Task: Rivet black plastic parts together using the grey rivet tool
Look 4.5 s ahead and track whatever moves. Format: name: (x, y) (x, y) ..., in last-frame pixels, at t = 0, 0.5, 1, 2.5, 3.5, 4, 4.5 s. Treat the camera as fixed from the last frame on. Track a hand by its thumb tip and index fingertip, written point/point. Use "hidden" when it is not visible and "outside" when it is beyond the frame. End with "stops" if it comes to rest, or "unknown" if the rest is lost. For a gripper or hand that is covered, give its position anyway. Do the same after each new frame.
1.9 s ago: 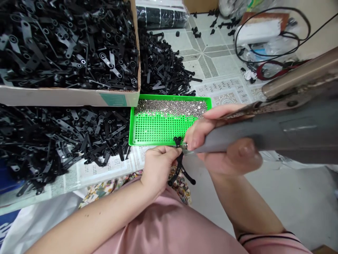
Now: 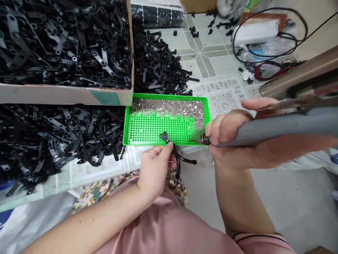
grey rivet tool: (288, 125) (265, 127) hidden (273, 111) (256, 120) (249, 121) (299, 113)
left hand: (173, 143)/(175, 154) (174, 143)/(175, 155) (171, 143)/(172, 159) (173, 148)/(173, 159) (172, 148)/(172, 162) (172, 148)/(171, 162) (172, 148)/(173, 159)
right hand: (309, 133)/(247, 107) (263, 136)/(226, 115) unknown

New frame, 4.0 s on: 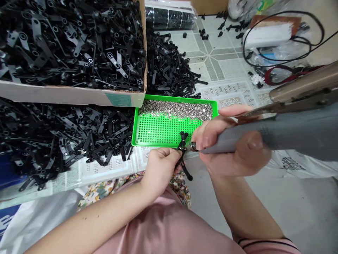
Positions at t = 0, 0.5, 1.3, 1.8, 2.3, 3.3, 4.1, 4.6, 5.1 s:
grey rivet tool: (280, 131) (307, 127) (295, 102) (290, 126) (285, 133) hidden hidden (243, 123) (243, 123)
black plastic scissor-link assembly: (182, 155) (180, 154) (183, 147) (181, 147) (181, 147) (177, 147) outside hidden hidden
left hand: (181, 151)/(180, 164) (181, 150)/(181, 162) (185, 154)/(182, 157) (183, 151)/(183, 160) (183, 151)/(184, 160) (184, 155)/(185, 165) outside unknown
right hand: (257, 133)/(230, 114) (286, 132)/(243, 103) (237, 103)/(244, 99) (280, 118)/(250, 108) (258, 126)/(243, 112) unknown

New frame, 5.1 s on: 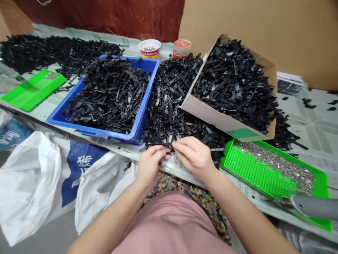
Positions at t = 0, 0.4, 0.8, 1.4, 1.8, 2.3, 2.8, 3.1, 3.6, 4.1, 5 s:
black plastic scissor-link assembly: (165, 153) (173, 157) (184, 155) (205, 163) (210, 169) (220, 160) (220, 169) (218, 165) (222, 163) (243, 179) (244, 191)
left hand: (168, 150)/(166, 150) (178, 151)/(175, 150) (188, 149)/(188, 152) (208, 160)/(206, 162) (215, 163)/(213, 168) (220, 165)/(220, 169) (226, 165)/(223, 165) (226, 160)/(220, 157) (229, 160)/(226, 156) (251, 179)/(246, 170) (255, 186)/(252, 192)
right hand: (179, 152)/(172, 147) (189, 161)/(181, 156) (199, 167)/(192, 162) (221, 148)/(220, 147) (229, 149)/(221, 141) (223, 156)/(223, 155) (262, 96)/(251, 97) (234, 98)/(230, 93) (233, 158)/(221, 151) (255, 167)/(250, 154) unknown

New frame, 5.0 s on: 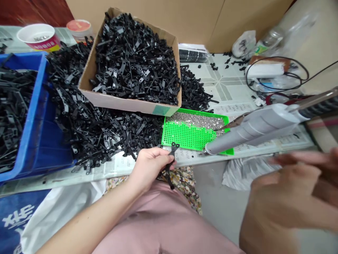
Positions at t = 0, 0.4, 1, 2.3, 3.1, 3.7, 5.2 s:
grey rivet tool: (259, 128) (328, 114) (307, 124) (292, 136) (282, 136) (274, 140) (267, 137)
black plastic scissor-link assembly: (169, 164) (190, 160) (202, 159) stops
left hand: (176, 155)/(175, 161) (193, 152)/(195, 159) (205, 151)/(206, 156) (203, 149)/(205, 158) (202, 149)/(204, 158) (202, 149)/(204, 158) (202, 146)/(204, 160)
right hand: (254, 151)/(294, 136) (249, 128)/(256, 115) (265, 126)/(255, 120) (284, 127)/(260, 122) (271, 136)/(247, 122) (271, 142)/(251, 124) (263, 142)/(248, 125)

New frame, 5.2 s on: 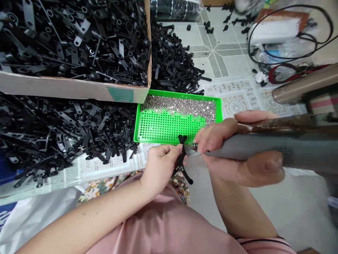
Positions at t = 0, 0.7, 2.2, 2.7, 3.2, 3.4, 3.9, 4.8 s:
grey rivet tool: (283, 145) (288, 140) outside outside (337, 125) outside (334, 135) (325, 148)
black plastic scissor-link assembly: (181, 159) (182, 158) (187, 154) (190, 152) (191, 150) (190, 149) stops
left hand: (183, 144)/(186, 161) (183, 145)/(186, 160) (186, 145)/(186, 152) (192, 144)/(187, 151) (192, 143)/(188, 152) (191, 142)/(188, 152) (191, 143)/(189, 153) (188, 142)/(188, 154)
right hand: (280, 164)/(251, 123) (284, 149)/(252, 116) (295, 126)/(278, 109) (271, 130)/(262, 113) (275, 121)/(267, 113) (337, 124)/(298, 109) (311, 131)/(280, 112) (303, 146)/(271, 118)

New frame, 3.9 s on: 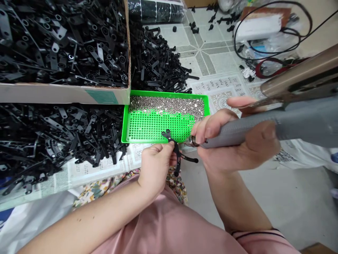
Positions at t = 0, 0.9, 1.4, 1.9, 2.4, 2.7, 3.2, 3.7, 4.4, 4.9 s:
grey rivet tool: (283, 123) (268, 136) (272, 138) (311, 101) (305, 93) (318, 111) (299, 114) (295, 120) (316, 101) hidden
black plastic scissor-link assembly: (176, 150) (176, 150) (176, 149) (180, 150) (183, 150) (184, 150) (184, 151) (184, 153) (184, 146) (183, 144)
left hand: (177, 141)/(176, 152) (174, 141)/(176, 153) (175, 141)/(173, 155) (182, 149)/(183, 156) (183, 147)/(187, 156) (184, 145)/(187, 156) (183, 145)/(185, 158) (182, 145)/(185, 159) (187, 152)/(184, 153) (189, 149)/(185, 153)
right hand: (264, 121)/(241, 105) (251, 136)/(228, 111) (227, 148)/(212, 117) (243, 109)/(235, 98) (239, 103)/(228, 106) (306, 104)/(272, 92) (273, 112)/(252, 100) (233, 130)/(215, 120) (245, 116)/(239, 104) unknown

